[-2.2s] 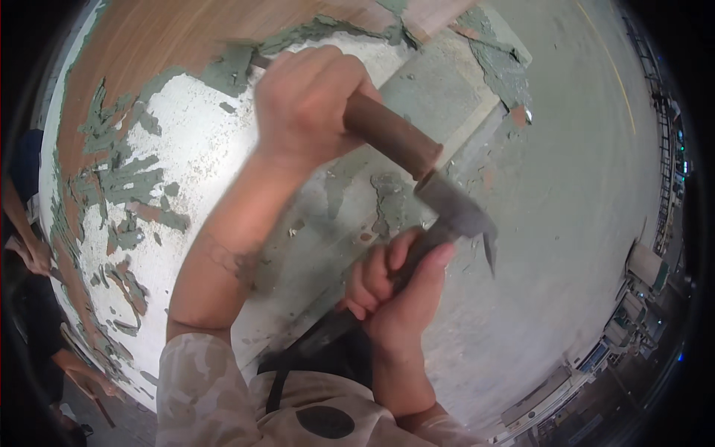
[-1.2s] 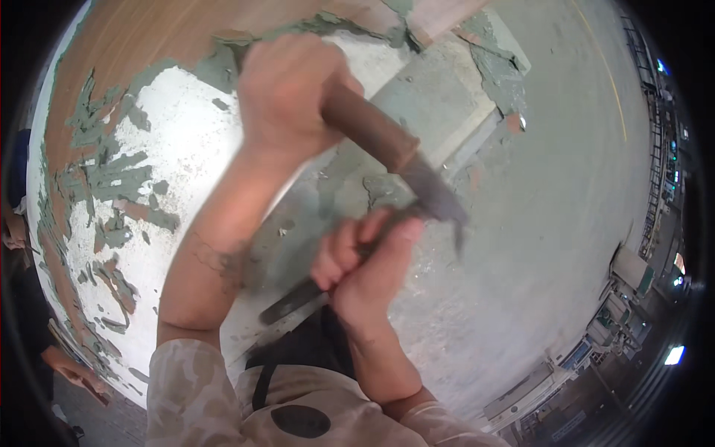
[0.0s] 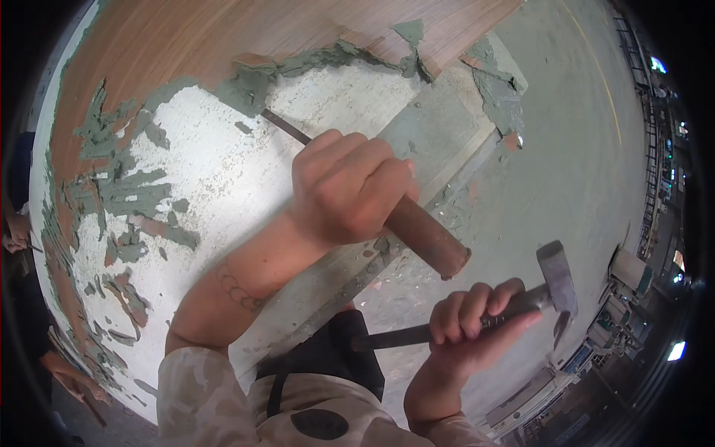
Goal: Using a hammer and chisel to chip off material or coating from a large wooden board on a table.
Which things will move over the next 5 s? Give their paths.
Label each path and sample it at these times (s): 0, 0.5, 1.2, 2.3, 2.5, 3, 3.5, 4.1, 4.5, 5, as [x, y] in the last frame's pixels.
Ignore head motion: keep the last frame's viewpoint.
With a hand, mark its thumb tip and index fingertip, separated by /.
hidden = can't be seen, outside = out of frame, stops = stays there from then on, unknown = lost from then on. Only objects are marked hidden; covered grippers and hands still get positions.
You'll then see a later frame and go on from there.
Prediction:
wooden-handled chisel: [393, 210] [395, 207] [371, 185] [375, 193] [373, 191] [384, 200] [360, 192] [334, 209] [320, 202] [317, 195]
metal claw hammer: [512, 307] [531, 342] [474, 321] [465, 324] [489, 330] [505, 311] [421, 305] [428, 339] [385, 316] [418, 322]
left hand: [401, 163]/[385, 184] [399, 166]/[380, 185] [387, 161]/[370, 168] [383, 160]/[371, 167] [383, 160]/[370, 167] [385, 160]/[369, 175] [373, 168]/[358, 174] [346, 174]/[327, 189] [336, 163]/[321, 175] [326, 161]/[317, 167]
right hand: [545, 312]/[495, 306] [561, 355]/[513, 344] [502, 334]/[452, 316] [483, 331]/[427, 315] [508, 333]/[457, 321] [539, 323]/[487, 311] [445, 328]/[391, 314] [429, 337]/[370, 326] [378, 313]/[353, 322] [421, 326]/[381, 332]

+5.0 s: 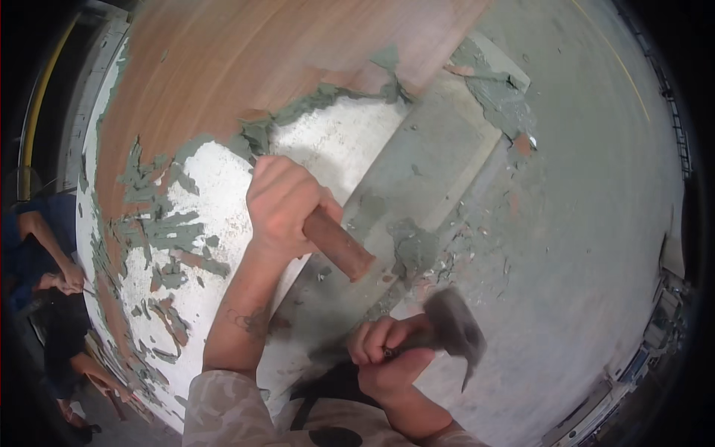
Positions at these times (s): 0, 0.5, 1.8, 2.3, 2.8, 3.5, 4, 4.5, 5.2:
wooden-handled chisel: [315, 225] [297, 224] [309, 258] [319, 277] [327, 278] [324, 272] [320, 268] [299, 247] [362, 268]
metal claw hammer: [422, 339] [385, 330] [449, 300] [459, 306] [454, 386] [399, 359] [393, 362] [370, 348] [462, 344]
left hand: [321, 193]/[310, 200] [306, 199]/[294, 206] [328, 224]/[315, 238] [343, 232]/[327, 249] [344, 237]/[327, 249] [342, 234]/[326, 248] [340, 226]/[325, 246] [320, 203]/[306, 224] [381, 268]/[386, 263]
right hand: [423, 343]/[387, 348] [374, 342]/[359, 347] [464, 306]/[425, 316] [471, 314]/[436, 316] [434, 404]/[416, 375] [382, 365]/[370, 352] [369, 375]/[374, 373] [328, 360]/[340, 340] [450, 365]/[426, 346]

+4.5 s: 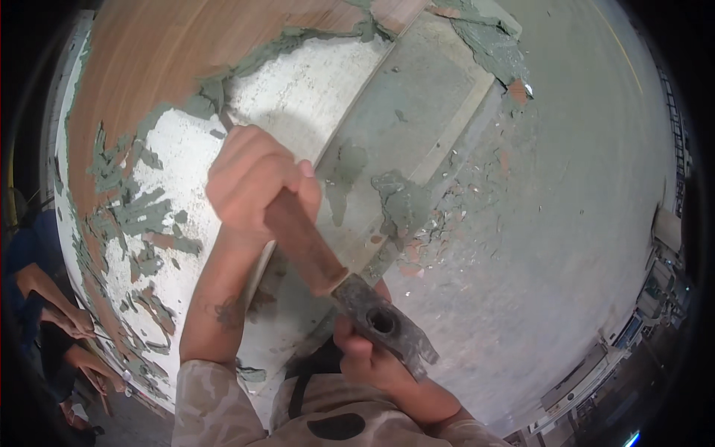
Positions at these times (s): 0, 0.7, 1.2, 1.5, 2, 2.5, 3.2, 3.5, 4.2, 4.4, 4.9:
wooden-handled chisel: [281, 210] [359, 231] [349, 238] [350, 232] [346, 233] [344, 236] [340, 245] [346, 237] [336, 244] [342, 247] [339, 240]
metal claw hammer: [371, 324] [474, 318] [472, 337] [463, 345] [476, 340] [447, 369] [466, 345] [483, 351] [484, 328] [493, 335] [449, 374]
left hand: [305, 157]/[289, 182] [381, 231]/[388, 225] [390, 211]/[361, 210] [389, 194]/[362, 201] [373, 182]/[343, 205] [367, 173]/[343, 201] [363, 187]/[334, 215] [370, 170]/[343, 201] [357, 180]/[329, 206] [364, 189]/[336, 216] [360, 178]/[334, 199]
right hand: [325, 339]/[337, 315] [463, 344]/[434, 320] [463, 373]/[433, 335] [434, 368]/[425, 356] [477, 381]/[433, 341] [369, 366]/[396, 354] [439, 391]/[421, 344] [442, 377]/[431, 358] [471, 385]/[433, 344] [480, 373]/[445, 338] [431, 331]/[425, 327]

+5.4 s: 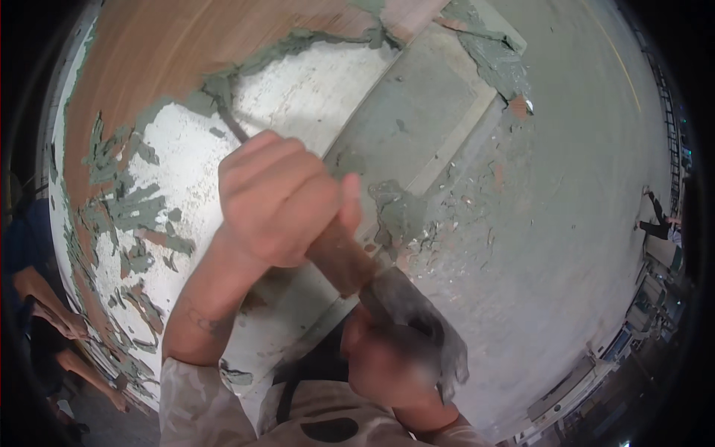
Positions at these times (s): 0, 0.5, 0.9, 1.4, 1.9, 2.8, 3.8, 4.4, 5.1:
wooden-handled chisel: [320, 237] [315, 229] [303, 214] [296, 217] [286, 202] [314, 272] [295, 278] [309, 248] [292, 243]
metal claw hammer: [402, 335] [385, 325] [445, 355] [377, 289] [388, 322] [453, 325] [458, 407] [398, 334] [371, 312]
left hand: [347, 185]/[319, 210] [332, 170]/[306, 198] [336, 150]/[314, 186] [321, 163]/[307, 188] [307, 161]/[298, 177] [345, 217]/[323, 240] [318, 266]/[287, 250] [335, 229]/[302, 228] [314, 196]/[288, 217]
right hand: [381, 354]/[367, 358] [350, 340]/[341, 334] [432, 352]/[409, 356] [359, 314]/[339, 320] [409, 326]/[362, 330] [463, 350]/[414, 331] [435, 442]/[413, 402] [372, 339]/[379, 334] [360, 327]/[358, 308]

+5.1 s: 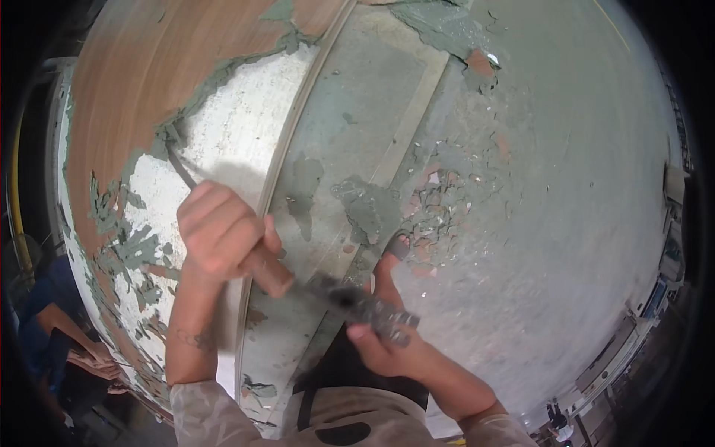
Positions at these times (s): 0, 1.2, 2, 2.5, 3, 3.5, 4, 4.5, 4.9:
wooden-handled chisel: [255, 257] [290, 251] [255, 238] [271, 265] [265, 257] [267, 266] [263, 256] [246, 225] [273, 242]
metal claw hammer: [355, 313] [462, 376] [402, 356] [392, 365] [374, 380] [337, 378] [300, 377] [343, 360] [372, 373]
left hand: [268, 208]/[246, 233] [310, 194]/[289, 221] [280, 183]/[261, 209] [293, 207]/[280, 229] [285, 203]/[270, 225] [286, 209]/[274, 232] [289, 201]/[274, 226] [269, 177]/[253, 206] [300, 188]/[279, 216]
right hand: [345, 330]/[342, 311] [402, 381]/[425, 377] [323, 336]/[335, 322] [354, 366]/[356, 347] [339, 370]/[344, 349] [309, 372]/[309, 353] [278, 376]/[275, 349] [295, 357]/[305, 349] [330, 387]/[332, 354]

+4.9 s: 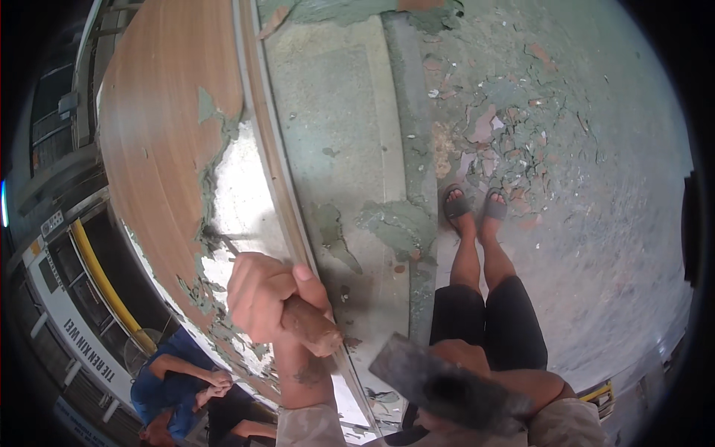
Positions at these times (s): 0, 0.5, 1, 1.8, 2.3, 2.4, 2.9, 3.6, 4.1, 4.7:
wooden-handled chisel: [293, 312] [276, 306] [290, 286] [291, 301] [277, 300] [265, 291] [297, 291] [328, 262] [318, 244] [302, 236]
metal claw hammer: [440, 389] [419, 369] [380, 383] [386, 376] [368, 375] [402, 400] [475, 337] [457, 343] [462, 343] [379, 309]
left hand: [297, 260]/[295, 286] [284, 244]/[281, 273] [288, 241]/[284, 270] [293, 245]/[289, 275] [282, 248]/[277, 277] [266, 243]/[262, 270] [301, 248]/[294, 271] [326, 229]/[307, 251] [322, 227]/[309, 241] [312, 220]/[299, 228]
right hand: [397, 407]/[398, 376] [375, 381]/[381, 360] [369, 390]/[366, 361] [390, 392]/[398, 374] [377, 393]/[373, 364] [385, 394]/[382, 365] [445, 362]/[449, 334] [437, 384]/[439, 337] [446, 337]/[402, 337] [393, 339]/[375, 337]

